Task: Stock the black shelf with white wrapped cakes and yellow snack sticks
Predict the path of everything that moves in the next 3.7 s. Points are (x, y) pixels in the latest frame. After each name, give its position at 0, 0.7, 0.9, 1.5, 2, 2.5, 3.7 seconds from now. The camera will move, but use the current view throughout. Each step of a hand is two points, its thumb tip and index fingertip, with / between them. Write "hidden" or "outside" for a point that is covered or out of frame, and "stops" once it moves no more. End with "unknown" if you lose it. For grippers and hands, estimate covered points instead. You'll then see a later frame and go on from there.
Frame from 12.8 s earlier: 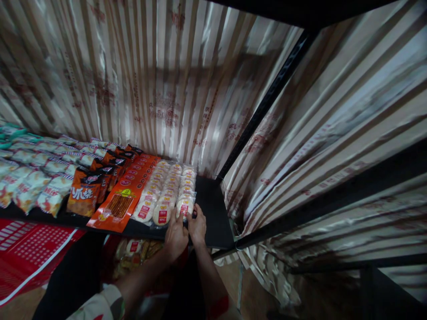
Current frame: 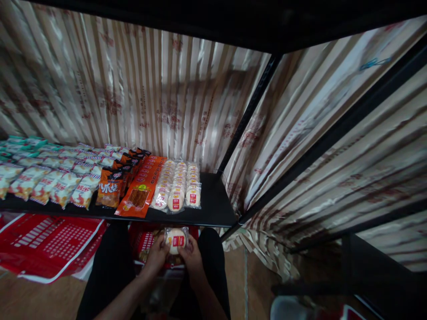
white wrapped cake with red label: (176, 240) (182, 243) (187, 241) (193, 222) (194, 211) (194, 205) (194, 203)
left hand: (171, 244)/(171, 240) (176, 236)/(177, 231) (178, 235)/(178, 232) (185, 230)/(188, 223) (188, 222)/(192, 212) (189, 217)/(191, 208) (195, 224)/(195, 212)
right hand: (178, 246)/(184, 234) (185, 241)/(186, 235) (188, 240)/(190, 235) (197, 223)/(198, 221) (198, 213)/(199, 212) (199, 207)/(199, 206) (198, 206)/(200, 202)

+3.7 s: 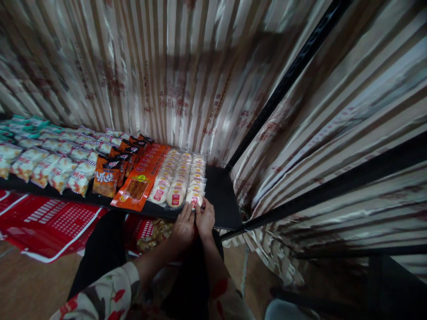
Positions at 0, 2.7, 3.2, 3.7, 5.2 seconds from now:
white wrapped cake with red label: hidden (162, 233) (161, 234) (162, 237) (165, 248)
left hand: (194, 223)/(196, 210) (157, 242)/(160, 235) (156, 239)/(161, 231) (155, 243)/(162, 236) (157, 256)/(163, 240)
right hand: (199, 205)/(203, 199) (169, 234)/(169, 231) (169, 236)/(170, 232) unknown

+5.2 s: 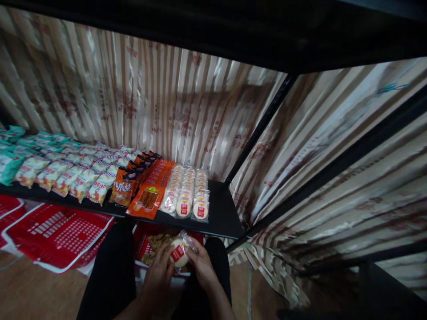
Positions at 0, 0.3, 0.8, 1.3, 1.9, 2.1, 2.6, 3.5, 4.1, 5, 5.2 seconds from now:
white wrapped cake with red label: (179, 252) (181, 248) (183, 233) (180, 232) (195, 227) (199, 222) (200, 218) (200, 217) (202, 217) hidden hidden
left hand: (171, 261)/(175, 246) (178, 248)/(177, 240) (177, 234)/(176, 229) (174, 233)/(173, 227) (188, 232)/(187, 222) (191, 230)/(192, 218) (192, 227)/(197, 217) (196, 230)/(202, 222) (197, 237)/(206, 226) (189, 202)/(191, 188) (189, 202)/(191, 187)
right hand: (186, 248)/(184, 239) (185, 242)/(187, 232) (188, 235)/(189, 229) (186, 232)/(186, 227) (201, 228)/(201, 223) (205, 223)/(204, 218) (208, 220)/(206, 215) (208, 216)/(207, 212) (216, 217)/(214, 214) (184, 175)/(184, 169) (181, 175)/(183, 169)

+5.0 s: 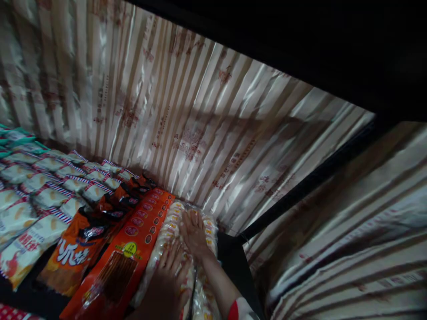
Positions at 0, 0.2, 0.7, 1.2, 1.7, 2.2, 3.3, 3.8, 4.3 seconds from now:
left hand: (185, 289)/(192, 260) (185, 287)/(192, 258) (187, 286)/(191, 257) (186, 285)/(190, 256) (184, 280)/(188, 255) (183, 280)/(187, 254) (196, 299)/(200, 268) unknown
right hand: (182, 225)/(184, 212) (178, 222)/(181, 210) (176, 221)/(181, 211) stops

